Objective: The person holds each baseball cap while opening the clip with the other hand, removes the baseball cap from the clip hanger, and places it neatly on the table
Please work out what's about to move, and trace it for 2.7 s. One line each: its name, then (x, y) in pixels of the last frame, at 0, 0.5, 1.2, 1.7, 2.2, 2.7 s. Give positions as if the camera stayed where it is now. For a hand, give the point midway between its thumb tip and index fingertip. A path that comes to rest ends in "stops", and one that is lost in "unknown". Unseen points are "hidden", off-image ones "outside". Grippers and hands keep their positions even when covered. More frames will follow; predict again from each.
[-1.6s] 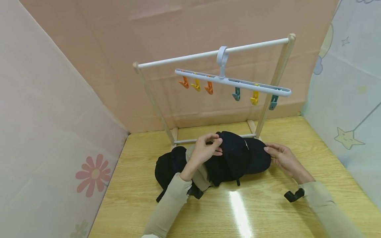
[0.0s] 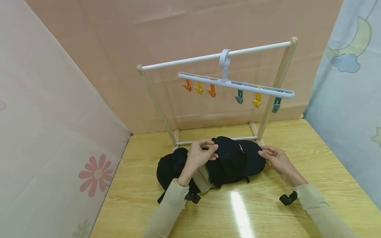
left hand: (221, 146) (222, 149) (225, 151) stops
right hand: (264, 150) (266, 152) (266, 154) (267, 155) (267, 157) (267, 158)

